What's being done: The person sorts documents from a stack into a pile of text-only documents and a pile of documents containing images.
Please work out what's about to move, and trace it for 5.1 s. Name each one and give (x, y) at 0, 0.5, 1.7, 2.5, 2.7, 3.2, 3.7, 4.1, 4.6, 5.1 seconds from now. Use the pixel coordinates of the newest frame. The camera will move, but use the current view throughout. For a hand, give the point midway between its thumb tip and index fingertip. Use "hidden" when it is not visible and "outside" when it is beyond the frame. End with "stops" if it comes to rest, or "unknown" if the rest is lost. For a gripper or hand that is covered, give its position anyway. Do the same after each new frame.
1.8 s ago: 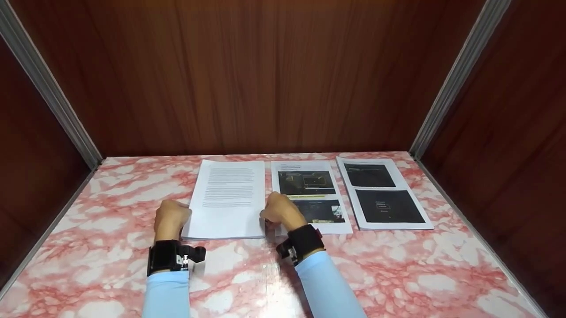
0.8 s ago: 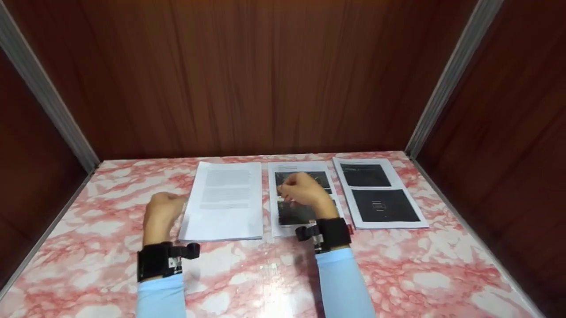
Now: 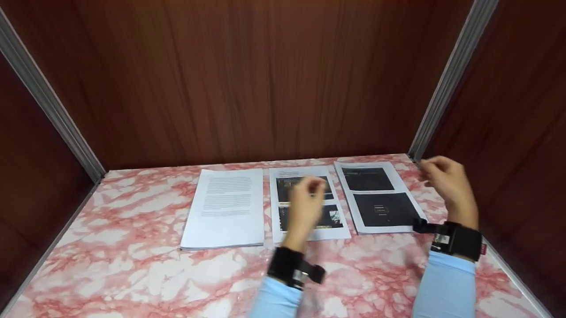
sheet with two dark screenshots: (378, 194) (378, 194) (376, 201) (377, 186) (369, 177) (321, 159) (300, 176) (303, 193) (304, 198) (303, 200)
left hand: (327, 182) (362, 207) (359, 207) (350, 206) (341, 198) (290, 184) (273, 196) (277, 209) (277, 217) (276, 217)
right hand: (421, 162) (423, 186) (418, 199) (416, 196) (408, 189) (362, 171) (338, 184) (339, 197) (341, 202) (343, 203)

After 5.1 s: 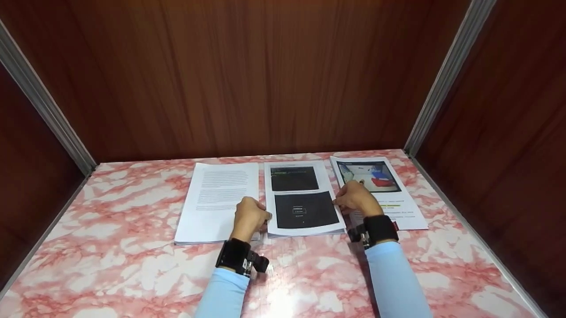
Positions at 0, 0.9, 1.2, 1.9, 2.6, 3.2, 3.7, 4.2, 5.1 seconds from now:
left hand: (272, 211) (273, 210) (274, 210) (274, 210) (275, 205) (341, 185) (364, 206) (366, 208) (357, 210)
right hand: (340, 198) (339, 195) (339, 195) (341, 195) (342, 188) (411, 156) (419, 191) (413, 197) (419, 205)

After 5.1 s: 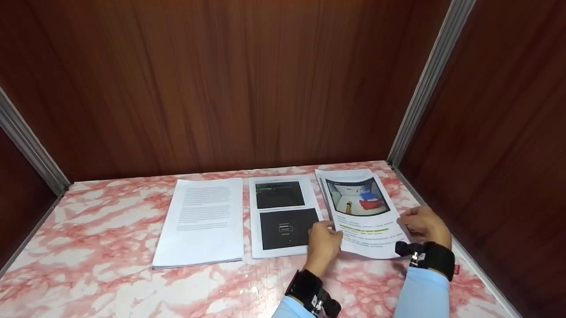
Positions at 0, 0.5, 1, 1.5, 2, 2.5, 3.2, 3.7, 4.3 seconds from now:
sheet with color photo and highlighted text: (364, 215) (366, 206) (349, 183) (307, 171) (287, 194) (286, 207) (286, 212) stops
left hand: (342, 224) (338, 217) (318, 199) (273, 191) (257, 207) (256, 219) (252, 231) (253, 233) (257, 224)
right hand: (403, 218) (404, 211) (391, 187) (348, 170) (323, 186) (322, 198) (324, 208) (325, 208) (326, 200)

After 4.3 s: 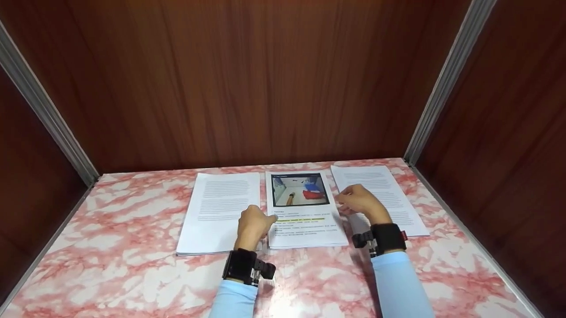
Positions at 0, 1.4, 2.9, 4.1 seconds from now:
left hand: (275, 216) (276, 217) (364, 206) (364, 211)
right hand: (342, 195) (340, 200) (423, 178) (415, 200)

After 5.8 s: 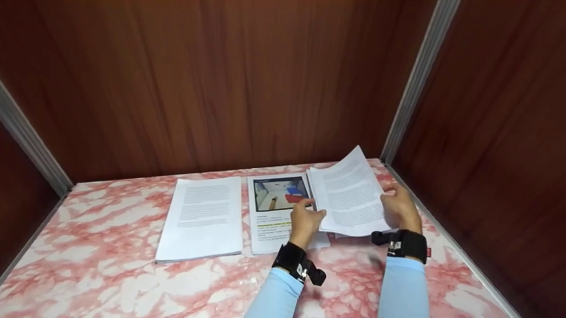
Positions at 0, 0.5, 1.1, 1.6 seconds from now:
text-only sheet: (349, 196) (352, 201) (350, 183) (314, 169)
left hand: (324, 203) (329, 211) (325, 205) (292, 189)
right hand: (387, 190) (390, 193) (393, 182) (358, 169)

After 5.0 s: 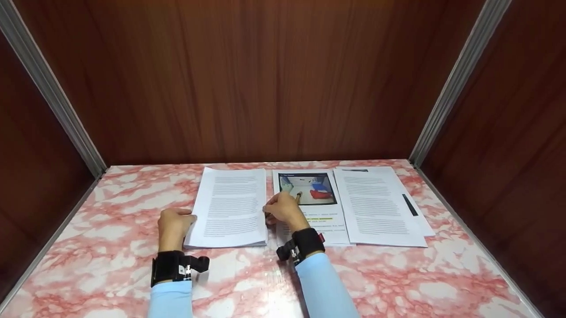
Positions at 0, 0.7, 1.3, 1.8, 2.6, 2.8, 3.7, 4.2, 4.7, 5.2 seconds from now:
text-only sheet: (377, 206) (377, 206) (377, 206) (377, 206) (377, 206) (374, 205) (373, 207) (374, 207) (375, 203) (354, 194)
left hand: (197, 212) (194, 218) (193, 217) (270, 185) (344, 209) (350, 213) (355, 218) (352, 218) (348, 212) (323, 198)
right hand: (269, 205) (271, 206) (276, 202) (334, 183) (412, 211) (411, 215) (409, 215) unknown

